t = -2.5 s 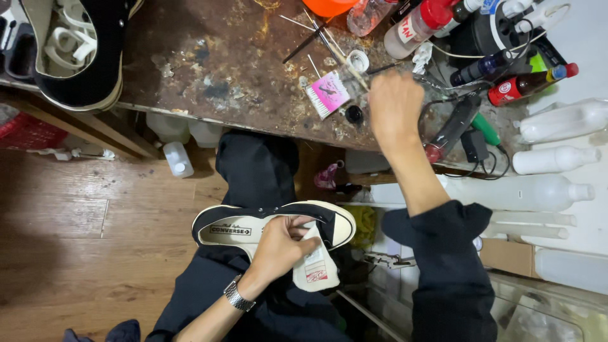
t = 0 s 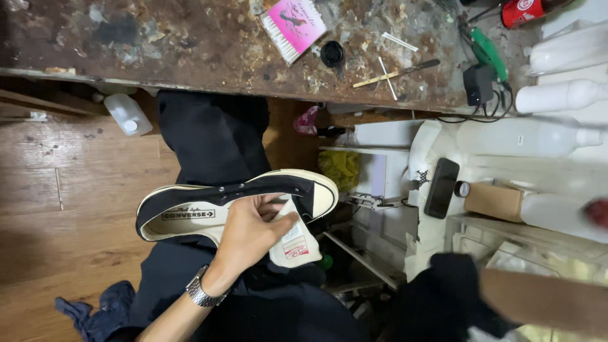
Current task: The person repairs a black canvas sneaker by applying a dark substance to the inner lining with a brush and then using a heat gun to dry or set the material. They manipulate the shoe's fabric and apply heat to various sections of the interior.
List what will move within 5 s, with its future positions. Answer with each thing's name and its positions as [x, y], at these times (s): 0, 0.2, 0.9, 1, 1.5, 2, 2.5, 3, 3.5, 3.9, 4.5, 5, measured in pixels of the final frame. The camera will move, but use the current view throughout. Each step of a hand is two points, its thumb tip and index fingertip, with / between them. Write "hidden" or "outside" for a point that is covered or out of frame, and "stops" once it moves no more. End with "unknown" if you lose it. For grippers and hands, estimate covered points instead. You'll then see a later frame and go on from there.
black heat gun with red nozzle: hidden [539, 257] [442, 274] [441, 271] [432, 273] [432, 273] [435, 270] [432, 262] [429, 259] [426, 256] [429, 247] [430, 246]
left hand: [295, 220]/[289, 196] [295, 219]/[297, 199] [298, 222]/[298, 203] [299, 222]/[299, 203] [297, 222]/[292, 204] [297, 222]/[291, 203] [297, 222]/[291, 203] [294, 230]/[281, 203] [299, 222]/[271, 195] [298, 222]/[271, 189] [298, 224]/[271, 191] [272, 215]/[271, 190]

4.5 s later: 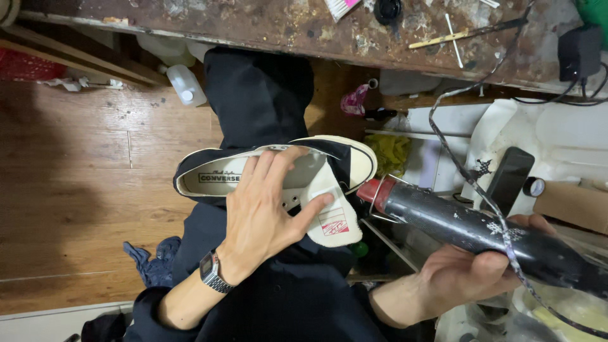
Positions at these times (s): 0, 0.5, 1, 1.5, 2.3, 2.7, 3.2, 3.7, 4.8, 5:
black canvas sneaker: [275, 172] [276, 172] [280, 172] [281, 172] [280, 171] [280, 172] [280, 172] [283, 172] [293, 174] [294, 177]
black heat gun with red nozzle: [483, 234] [483, 234] [488, 234] [488, 233] [486, 232] [485, 232] [484, 230] [489, 223] [500, 233] [504, 233]
left hand: [330, 194]/[305, 156] [302, 180]/[304, 154] [293, 169]/[299, 153] [285, 162]/[298, 143] [280, 166]/[295, 140] [282, 167]/[295, 139] [276, 169]/[293, 138] [291, 197]/[294, 166] [352, 159]/[341, 135] [352, 152]/[344, 136]
right hand: [496, 257]/[542, 226] [495, 256]/[542, 224] [501, 257]/[540, 222] [505, 256]/[544, 223] [498, 256]/[542, 222] [496, 255]/[540, 222] [493, 256]/[543, 222] [509, 245]/[545, 209] [508, 249]/[541, 218] [512, 248]/[539, 215]

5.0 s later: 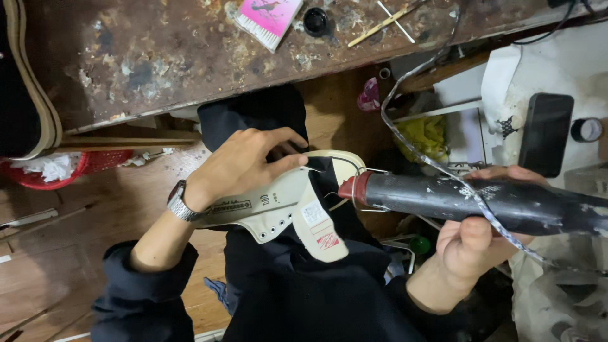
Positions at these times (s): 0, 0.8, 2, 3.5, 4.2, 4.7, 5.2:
black heat gun with red nozzle: [472, 201] [456, 191] [464, 198] [458, 192] [460, 202] [462, 204] [462, 209]
left hand: [306, 161]/[306, 147] [309, 168]/[311, 151] [269, 145]/[294, 138] [123, 269]/[141, 224] [327, 275]/[314, 275] [308, 273]/[300, 266] [276, 268]/[269, 262]
right hand: [474, 217]/[514, 173] [459, 206]/[497, 161] [472, 215]/[509, 169] [473, 197]/[492, 164] [477, 205]/[500, 170] [476, 206]/[498, 167] [473, 208]/[486, 175]

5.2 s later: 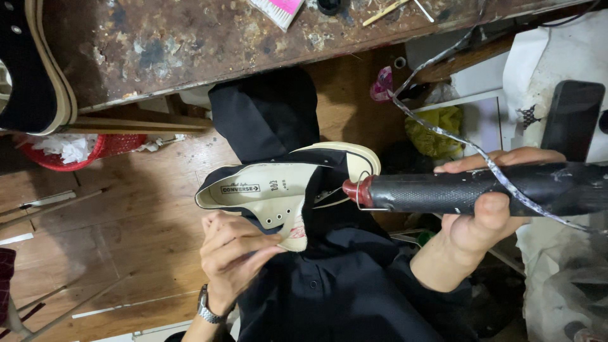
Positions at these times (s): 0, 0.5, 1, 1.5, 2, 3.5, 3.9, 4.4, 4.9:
black heat gun with red nozzle: [477, 191] [475, 192] [471, 191] [466, 199] [464, 215] [457, 214] [467, 210] [475, 214] [473, 213]
left hand: [283, 247]/[277, 241] [279, 245]/[274, 239] [279, 244]/[276, 237] [287, 251]/[279, 244] [290, 258]/[287, 253] [276, 282]/[274, 250] [115, 229]/[144, 202] [159, 214]/[163, 207] [248, 208]/[244, 213]
right hand: [490, 188]/[505, 157] [489, 192]/[507, 160] [481, 190]/[506, 156] [474, 202]/[506, 160] [463, 237]/[546, 191] [470, 233]/[516, 174] [489, 227]/[536, 168] [511, 236]/[532, 182] [532, 246]/[544, 173]

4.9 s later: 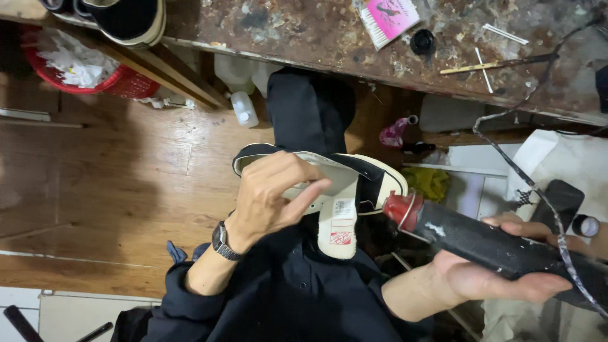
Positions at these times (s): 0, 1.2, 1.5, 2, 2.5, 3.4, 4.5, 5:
black heat gun with red nozzle: [503, 252] [508, 244] [506, 238] [495, 238] [497, 239] [488, 218] [486, 203] [476, 207]
left hand: [326, 180]/[317, 184] [320, 231]/[312, 233] [294, 208]/[285, 212] [298, 220]/[295, 223] [290, 199]/[281, 204] [337, 257]/[326, 259] stops
right hand: [557, 287]/[571, 235] [530, 254]/[561, 225] [522, 245]/[541, 218] [503, 242]/[534, 219] [501, 242]/[527, 221] [487, 212]/[543, 190] [482, 188]/[527, 178] [479, 199]/[543, 180]

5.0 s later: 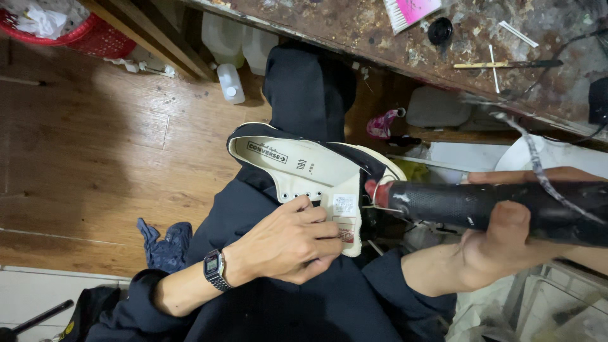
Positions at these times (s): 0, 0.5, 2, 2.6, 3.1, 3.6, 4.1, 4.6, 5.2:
black heat gun with red nozzle: [499, 209] [497, 236] [473, 275] [474, 283] [453, 282] [469, 276] [473, 269] [482, 270] [477, 269]
left hand: [337, 251]/[325, 252] [297, 168]/[291, 179] [332, 193]/[328, 183] [297, 187]/[315, 185] [312, 196]/[314, 182] [314, 179]/[296, 190] [308, 173]/[312, 169] [298, 145]/[328, 141] [293, 178]/[328, 168]
right hand: [503, 202]/[574, 187] [536, 274]/[584, 216] [523, 334]/[554, 286] [521, 341]/[560, 305] [504, 337]/[536, 292] [512, 323]/[530, 273] [522, 313]/[552, 276] [530, 312]/[538, 269] [522, 314]/[538, 260]

